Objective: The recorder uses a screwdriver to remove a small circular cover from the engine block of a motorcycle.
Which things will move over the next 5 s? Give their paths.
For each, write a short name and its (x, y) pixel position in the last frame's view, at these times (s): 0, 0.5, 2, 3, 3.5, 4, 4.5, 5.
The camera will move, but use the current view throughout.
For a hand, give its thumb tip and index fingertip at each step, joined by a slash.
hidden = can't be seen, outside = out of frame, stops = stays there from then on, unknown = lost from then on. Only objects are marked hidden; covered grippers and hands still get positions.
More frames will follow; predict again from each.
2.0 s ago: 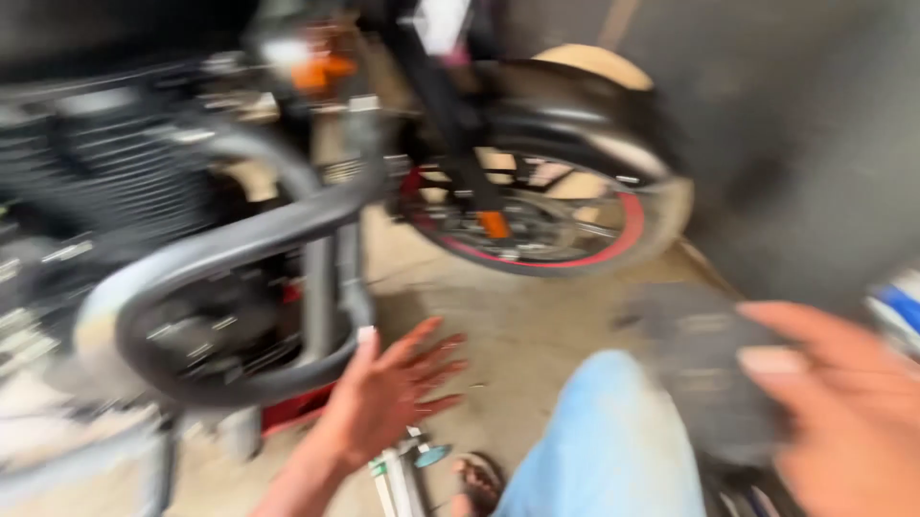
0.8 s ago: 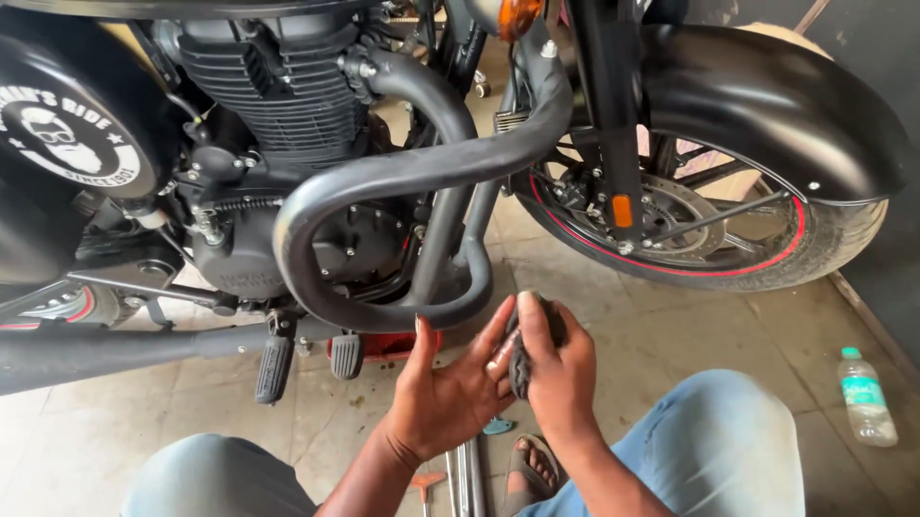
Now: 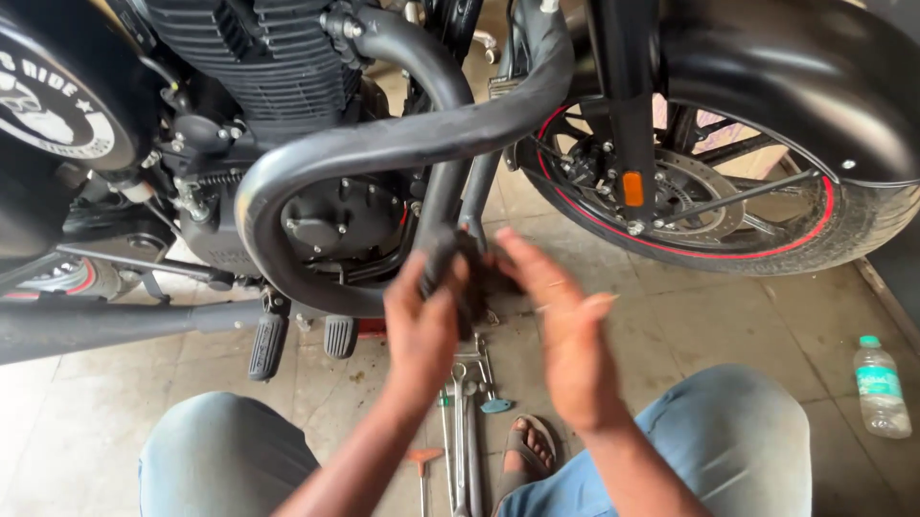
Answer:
dark cloth rag: (451, 273) (550, 290) (527, 244) (495, 213) (519, 267) (561, 313) (436, 354) (428, 354)
left hand: (468, 265)/(470, 241) (507, 280)/(581, 287) (487, 263)/(539, 238) (552, 296)/(553, 286) (562, 322)/(574, 279) (495, 394)/(489, 360) (414, 418)/(424, 371) (327, 493)/(356, 476)
right hand: (595, 305)/(508, 240) (567, 299)/(548, 254) (550, 227)/(554, 182) (499, 212)/(494, 197) (498, 236)/(511, 232) (513, 238)/(515, 247) (411, 336)/(420, 346) (422, 313)/(398, 341)

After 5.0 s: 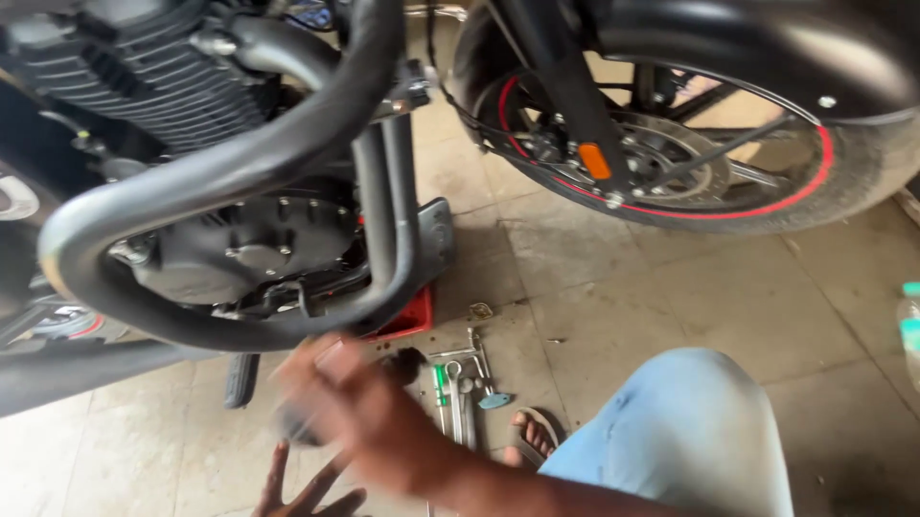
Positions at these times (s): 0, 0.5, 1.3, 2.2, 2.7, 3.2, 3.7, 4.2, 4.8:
dark cloth rag: (345, 399) (339, 413) (280, 474) (314, 468) (312, 460) (273, 431) (360, 393) (326, 474) (520, 393)
left hand: outside/(343, 500) (359, 488)/(376, 458) (268, 424)/(265, 389) (335, 468)/(319, 408) (334, 464)/(315, 407) (193, 440)/(244, 377) (110, 486)/(235, 385) (299, 463)/(304, 430) (473, 368)/(489, 371)
right hand: (330, 359)/(317, 386) (334, 350)/(314, 386) (309, 390)/(250, 429) (328, 404)/(300, 437) (329, 403)/(298, 433) (278, 467)/(252, 433) (357, 368)/(333, 371) (338, 475)/(337, 420) (457, 306)/(471, 278)

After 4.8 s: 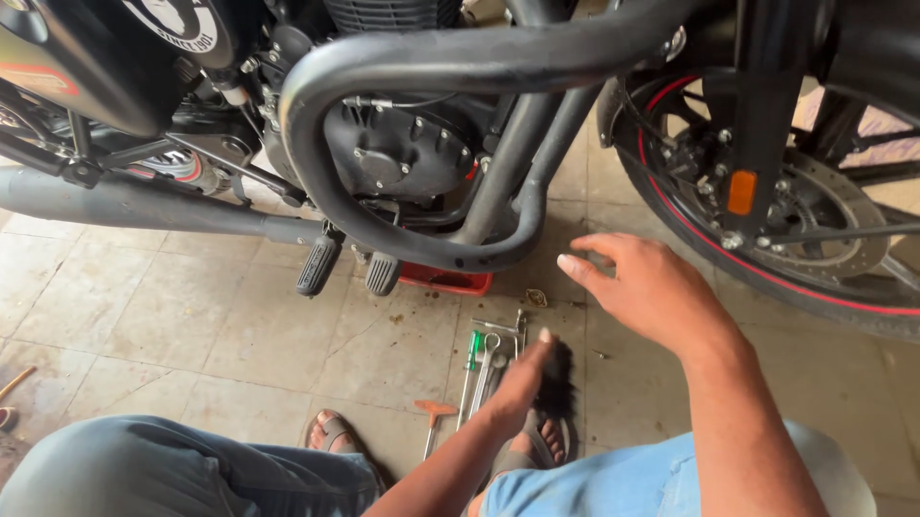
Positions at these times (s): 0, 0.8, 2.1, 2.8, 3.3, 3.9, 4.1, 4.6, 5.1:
dark cloth rag: (555, 381) (586, 409) stops
left hand: (529, 339)/(539, 348) (371, 355)/(375, 325) (293, 305)/(309, 277) (276, 301)/(286, 281) (281, 304)/(289, 278) (276, 303)/(290, 278) (270, 305)/(285, 279) (265, 299)/(281, 274) (272, 290)/(284, 276)
right hand: (567, 270)/(581, 249) (551, 280)/(570, 251) (480, 107)/(522, 101) (448, 105)/(502, 93) (494, 102)/(535, 97) (491, 92)/(546, 87) (483, 102)/(542, 94) (471, 103)/(530, 97) (423, 93)/(501, 74)

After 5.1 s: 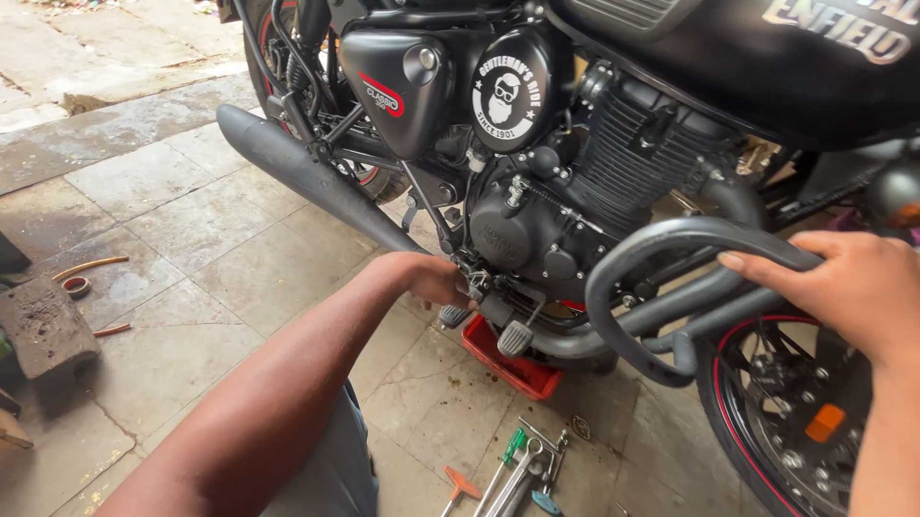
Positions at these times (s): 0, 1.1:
left hand: (474, 308)/(465, 299) (451, 315)/(435, 309)
right hand: (732, 263)/(775, 276) (734, 261)/(794, 276)

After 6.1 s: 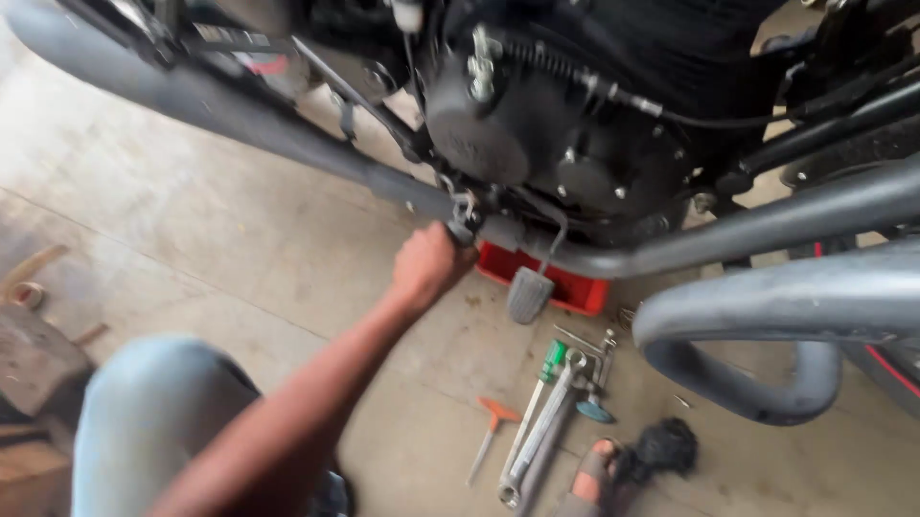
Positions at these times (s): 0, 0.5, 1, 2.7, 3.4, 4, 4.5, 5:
orange T-handle screwdriver: (490, 432) (490, 432) (490, 432) hidden (389, 444) (410, 440) (387, 442) (578, 327)
left hand: (469, 263)/(442, 259) (459, 268)/(429, 264) (463, 277)/(432, 269) (450, 278)/(429, 264) (458, 278)/(431, 267) (453, 275)/(440, 253) (439, 276)/(429, 251) (444, 295)/(418, 249)

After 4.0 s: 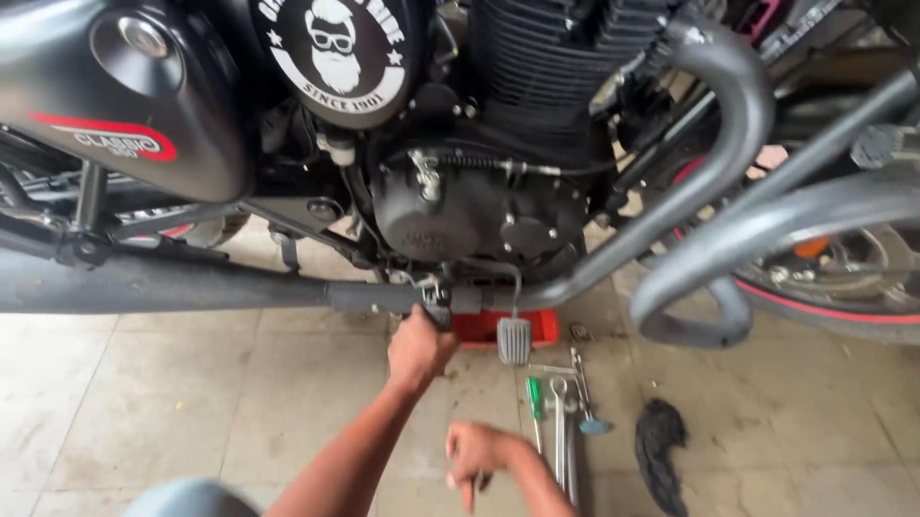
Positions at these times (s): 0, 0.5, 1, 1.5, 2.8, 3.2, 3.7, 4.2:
orange T-handle screwdriver: (467, 488) (486, 463) (574, 321) (569, 304) (557, 286) stops
left hand: (446, 330)/(424, 318) (435, 336)/(415, 319) (446, 348)/(406, 321) (447, 335)/(414, 320) (609, 330)/(577, 298) (610, 330)/(603, 313) (606, 327)/(605, 320) (600, 326)/(602, 323)
right hand: (448, 479)/(450, 452) (499, 472)/(500, 451) (566, 331)/(563, 305) (565, 306)/(563, 285) (550, 317)/(543, 301) (542, 307)/(556, 293) (544, 314)/(556, 312) (541, 317)/(558, 306)

